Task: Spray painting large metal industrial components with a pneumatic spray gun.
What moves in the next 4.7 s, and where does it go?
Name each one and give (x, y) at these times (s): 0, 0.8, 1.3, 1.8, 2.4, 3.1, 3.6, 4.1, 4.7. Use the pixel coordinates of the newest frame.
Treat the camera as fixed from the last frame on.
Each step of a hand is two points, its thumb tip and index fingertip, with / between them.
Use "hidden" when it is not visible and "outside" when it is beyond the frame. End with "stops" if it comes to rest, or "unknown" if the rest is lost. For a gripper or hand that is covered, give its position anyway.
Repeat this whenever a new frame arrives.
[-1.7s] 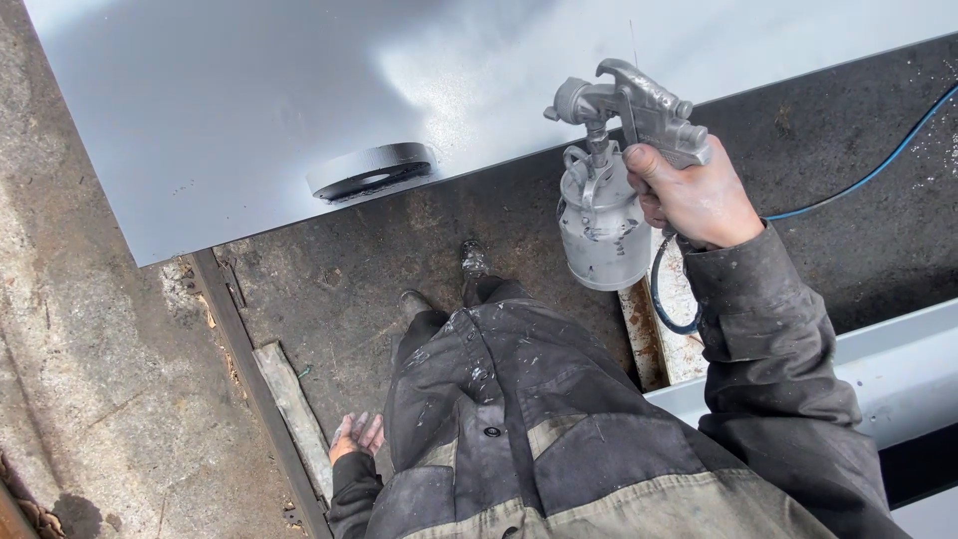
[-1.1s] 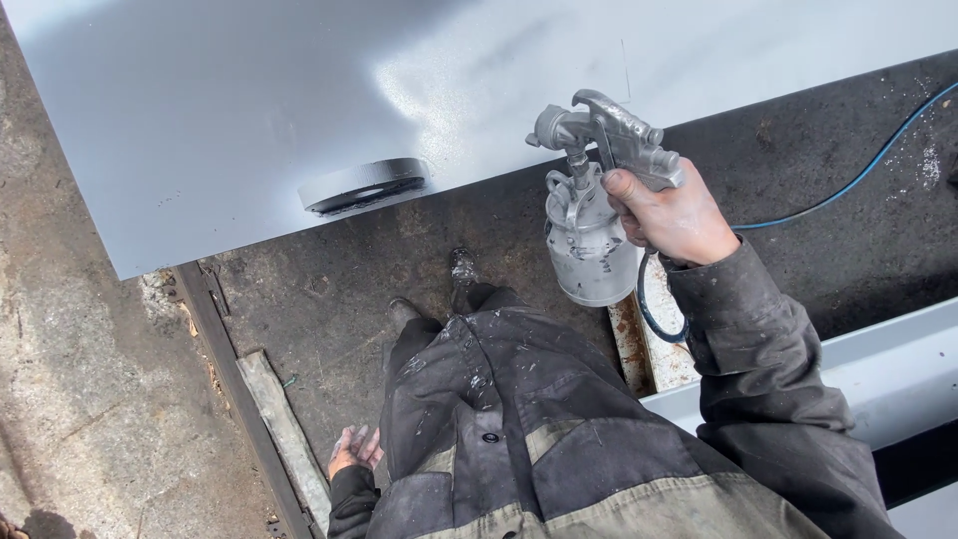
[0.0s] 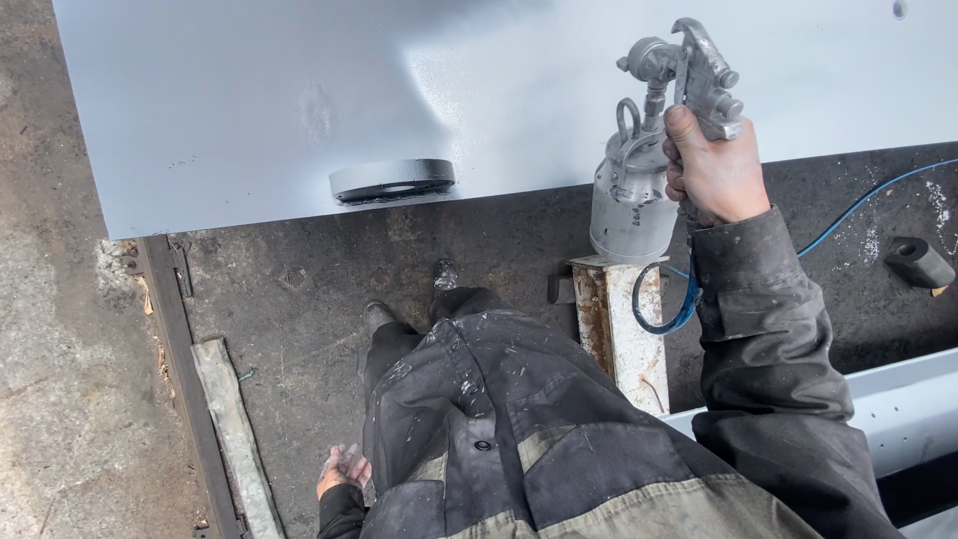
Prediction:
silver spray gun with paint cup: (659, 135) (595, 140) (626, 56) (620, 80) (672, 147) (566, 353) (606, 320) (605, 340) (463, 400)
blue air hose: (816, 244) (809, 222) (703, 246) (749, 249) (717, 299) (729, 417) (739, 320) (735, 327) (615, 405)
left hand: (331, 447)/(341, 445) (339, 441)/(350, 438) (336, 454)/(345, 451) (340, 452)/(350, 447) (325, 453)/(334, 452) (201, 470)/(210, 468) (298, 466)/(294, 473) (277, 497)/(256, 510) (208, 514)/(220, 511)
right hand: (670, 106)/(672, 136) (602, 120)/(617, 143) (622, 19)/(634, 44) (613, 53)/(647, 87) (707, 172)/(682, 139) (586, 365)/(576, 379) (624, 301)/(609, 332) (617, 348)/(591, 345) (436, 442)/(462, 427)

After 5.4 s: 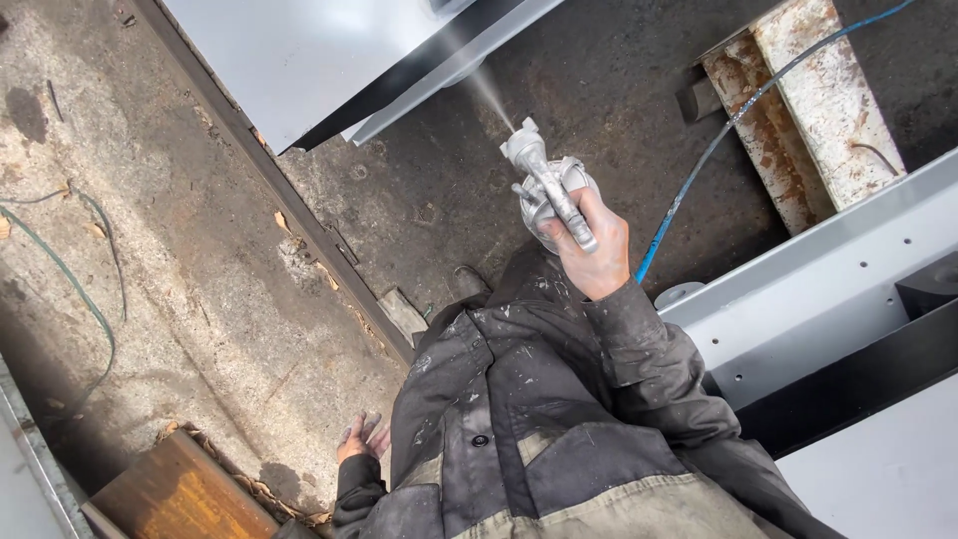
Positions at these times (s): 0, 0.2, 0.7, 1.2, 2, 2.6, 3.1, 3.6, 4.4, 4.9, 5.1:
silver spray gun with paint cup: (551, 187) (613, 149) (582, 184) (645, 134) (739, 50) (609, 131) (458, 304) (516, 239) (729, 77) (599, 145) (520, 200)
blue air hose: (711, 150) (757, 115) (745, 159) (852, 45) outside (795, 56) (637, 240) (665, 203) (827, 51) (715, 147) (653, 192)
left hand: (358, 417)/(360, 416) (336, 415)/(342, 414) (326, 421)/(331, 420) (387, 354)/(380, 363) (443, 370)/(441, 375) (422, 415)/(422, 416) (322, 484)/(328, 481) (316, 452)/(320, 447) (366, 409)/(366, 412) (335, 432)/(339, 431) (299, 470)/(305, 466)
right hand: (541, 227)/(563, 213) (605, 172)/(621, 181) (576, 233)/(594, 205) (633, 180)/(631, 135) (740, 108)/(743, 49) (593, 187)/(605, 148) (451, 350)/(452, 307) (503, 276)/(519, 256) (728, 100)/(723, 99) (588, 176)/(599, 165) (508, 236)/(526, 223)

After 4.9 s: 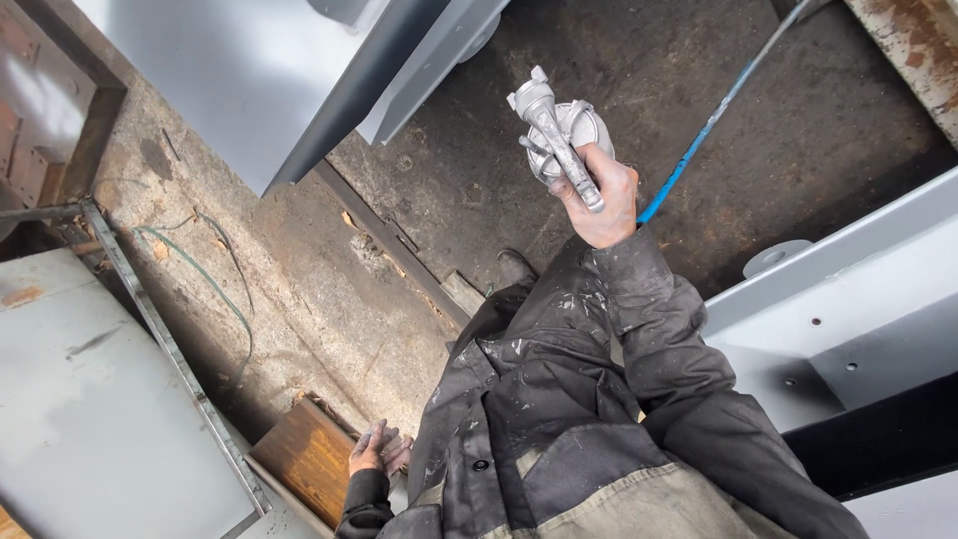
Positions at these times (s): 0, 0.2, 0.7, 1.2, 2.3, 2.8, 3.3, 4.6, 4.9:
silver spray gun with paint cup: (557, 139) (483, 212) (449, 281) (584, 151) (448, 291) (532, 201) (650, 104) (556, 152) (699, 62)
blue air hose: (714, 117) (640, 184) (611, 221) (722, 105) (615, 230) (654, 181) (752, 71) (691, 132) outside
left hand: (376, 426)/(384, 423) (355, 454)/(363, 450) (344, 452)/(352, 448) (357, 411)/(365, 409) (339, 457)/(349, 453) (341, 436)/(348, 433) (356, 419)/(364, 418) (339, 437)/(348, 433) (353, 426)/(364, 423)
right hand: (546, 179)/(564, 161) (475, 253)/(492, 237) (448, 314)/(452, 293) (579, 185)/(595, 175) (445, 324)/(449, 303) (526, 230)/(543, 224) (647, 130)/(652, 124) (553, 182)/(564, 168) (703, 75)/(714, 51)

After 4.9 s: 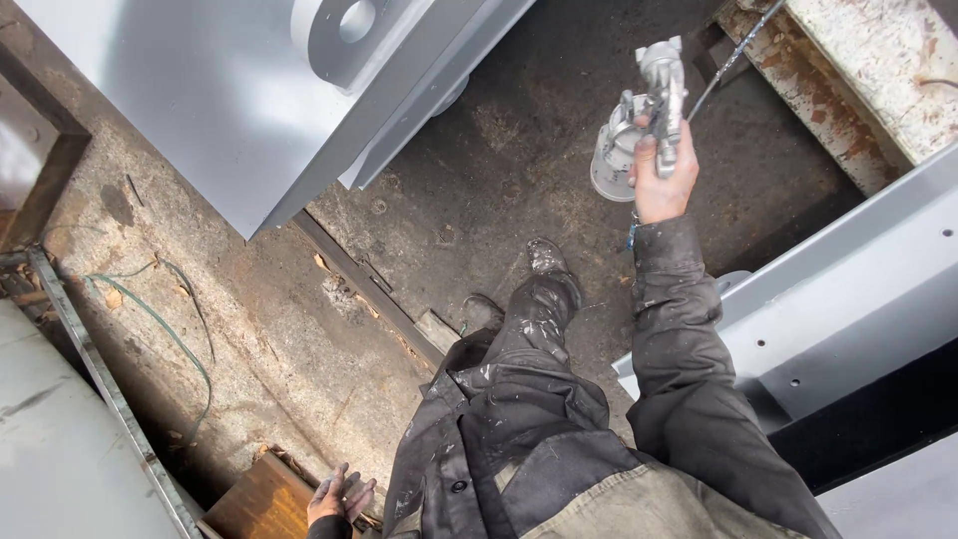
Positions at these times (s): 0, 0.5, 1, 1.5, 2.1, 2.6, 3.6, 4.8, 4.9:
silver spray gun with paint cup: (641, 123) (449, 259) (319, 399) (293, 376) (249, 431) (204, 389) outside outside outside
blue air hose: (723, 70) (583, 225) (446, 342) (415, 329) (316, 332) (214, 272) (24, 248) outside outside
left hand: (335, 472)/(345, 469) (334, 483)/(343, 477) (311, 532)/(322, 525) (276, 368)/(284, 353) (84, 310)/(106, 302) (51, 182)/(73, 180) outside outside outside
right hand: (645, 132)/(651, 114) (459, 300)/(460, 287) (312, 432)/(317, 395) (277, 422)/(303, 373) (243, 447)/(252, 431) (201, 424)/(220, 400) outside outside outside

